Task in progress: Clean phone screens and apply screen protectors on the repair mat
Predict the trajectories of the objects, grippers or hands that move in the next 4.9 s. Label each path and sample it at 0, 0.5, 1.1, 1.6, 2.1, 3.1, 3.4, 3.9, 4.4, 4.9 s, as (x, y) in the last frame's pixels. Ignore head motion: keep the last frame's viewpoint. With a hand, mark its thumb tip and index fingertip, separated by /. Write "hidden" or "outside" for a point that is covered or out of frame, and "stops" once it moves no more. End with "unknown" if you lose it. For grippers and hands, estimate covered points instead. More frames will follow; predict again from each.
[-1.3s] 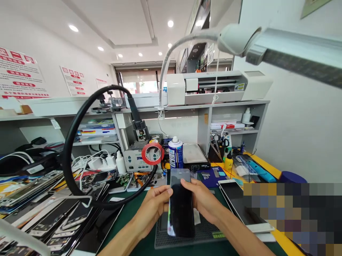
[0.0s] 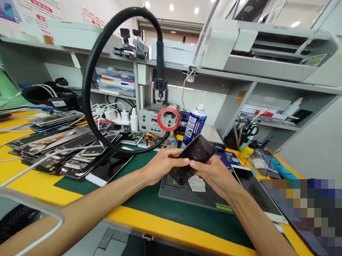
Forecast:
left hand: (193, 160)/(194, 158) (194, 160)/(192, 168) (192, 158)/(188, 170) (195, 166)/(191, 170) (193, 160)/(187, 169) (194, 163)/(199, 159) (193, 163)/(197, 156) (194, 164)/(199, 156) stops
right hand: (192, 161)/(187, 152) (194, 163)/(187, 150) (195, 165)/(188, 153) (195, 165)/(188, 157) (192, 166)/(186, 155) (193, 167)/(189, 148) (190, 166)/(187, 149) (193, 160)/(187, 151) (198, 152)/(189, 153) (195, 153)/(187, 153)

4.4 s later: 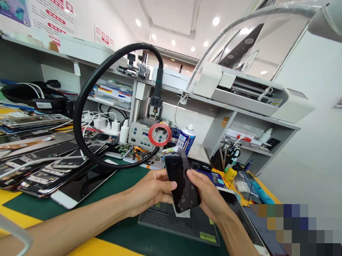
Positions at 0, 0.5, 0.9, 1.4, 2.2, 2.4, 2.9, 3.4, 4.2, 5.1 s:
black smartphone with clear screen film: (182, 182) (181, 183) (180, 182) (181, 188) (177, 188) (179, 177) (177, 182) (171, 196) (174, 201) (174, 204)
left hand: (181, 184)/(186, 177) (181, 186)/(187, 178) (180, 186)/(185, 180) (181, 192)/(187, 184) (177, 187)/(181, 182) (179, 184)/(178, 181) (170, 166)/(169, 162) (178, 177)/(177, 172) (180, 199)/(184, 185) (180, 198)/(187, 179)
right hand: (186, 172)/(177, 172) (182, 173)/(175, 172) (189, 169)/(177, 171) (173, 180)/(173, 179) (184, 171)/(178, 174) (186, 171)/(184, 169) (194, 171)/(187, 177) (174, 187)/(169, 186) (178, 180)/(177, 189) (177, 181)/(176, 187)

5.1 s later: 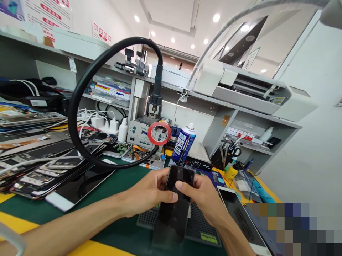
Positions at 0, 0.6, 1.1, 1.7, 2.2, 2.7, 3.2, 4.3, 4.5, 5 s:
left hand: (180, 199)/(188, 180) (182, 197)/(189, 179) (181, 196)/(187, 179) (183, 192)/(188, 174) (186, 193)/(188, 170) (187, 192)/(190, 172) (186, 193)/(188, 172) (185, 193)/(188, 174) (184, 194)/(188, 175) (182, 197)/(188, 180)
right hand: (177, 182)/(176, 188) (182, 175)/(178, 180) (186, 174)/(183, 185) (182, 177)/(176, 175) (185, 170)/(179, 176) (190, 170)/(180, 172) (183, 173)/(180, 173) (182, 178)/(184, 178) (186, 178)/(182, 179) (191, 180)/(183, 182)

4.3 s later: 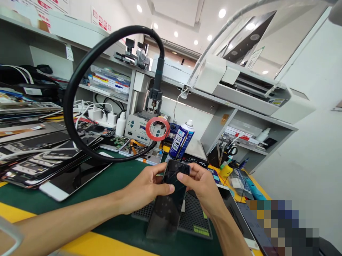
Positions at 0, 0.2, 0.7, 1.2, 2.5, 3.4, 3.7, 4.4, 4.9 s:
black smartphone with clear screen film: (169, 198) (170, 197) (169, 200) (168, 198) (163, 211) (160, 219) (161, 216) (164, 209) (163, 210)
left hand: (180, 188)/(184, 170) (179, 189)/(184, 171) (177, 191)/(184, 175) (178, 190)/(183, 174) (173, 206)/(176, 195) (173, 214)/(183, 202) (172, 211)/(182, 201) (174, 202)/(178, 191) (174, 204)/(176, 196)
right hand: (179, 173)/(180, 174) (182, 173)/(178, 174) (187, 176)/(179, 178) (180, 176)/(178, 174) (184, 197)/(181, 200) (189, 205)/(177, 205) (184, 205)/(175, 204) (184, 190)/(182, 188) (185, 188)/(184, 190)

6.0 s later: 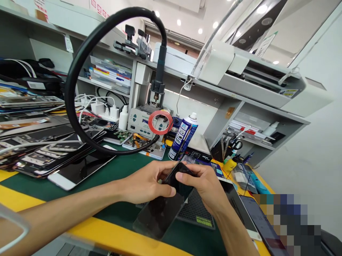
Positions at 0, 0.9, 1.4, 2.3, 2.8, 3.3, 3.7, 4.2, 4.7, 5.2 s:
black smartphone with clear screen film: (166, 201) (166, 202) (165, 204) (166, 205) (164, 203) (166, 202) (161, 196) (161, 191) (161, 193) (163, 195)
left hand: (175, 194)/(193, 172) (178, 197)/(193, 175) (177, 198)/(193, 173) (176, 200)/(192, 173) (178, 199)/(192, 176) (178, 195)/(186, 180) (179, 185)/(170, 184) (181, 176)/(169, 185) (181, 173)/(169, 186) (181, 180)/(167, 187)
right hand: (176, 175)/(176, 174) (178, 179)/(176, 178) (185, 174)/(176, 182) (183, 176)/(183, 188) (179, 178)/(177, 182) (184, 171)/(178, 180) (182, 167)/(175, 172) stops

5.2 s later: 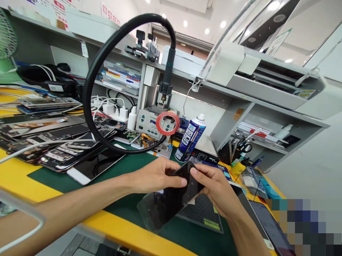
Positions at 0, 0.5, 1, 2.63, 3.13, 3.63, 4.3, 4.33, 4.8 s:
black smartphone with clear screen film: (173, 194) (180, 185) (181, 185) (190, 189) (191, 185) (187, 180) (173, 161) (172, 160) (167, 166)
small white cleaning wipe: (191, 201) (191, 201) (191, 201) (191, 201) (191, 201) (191, 201) (185, 195) (185, 195) (170, 145)
left hand: (191, 181)/(177, 186) (187, 175)/(184, 179) (188, 170)/(164, 179) (186, 199)/(180, 210) (189, 195)/(192, 202) (185, 181)/(191, 180) (174, 144)/(189, 156) (173, 144)/(188, 156) (171, 145)/(179, 152)
right hand: (191, 169)/(182, 172) (199, 162)/(192, 166) (199, 162)/(194, 164) (205, 160)/(202, 164) (208, 156)/(201, 156) (214, 152)/(202, 156) (187, 197)/(185, 201) (188, 195)/(186, 200) (173, 148)/(169, 147)

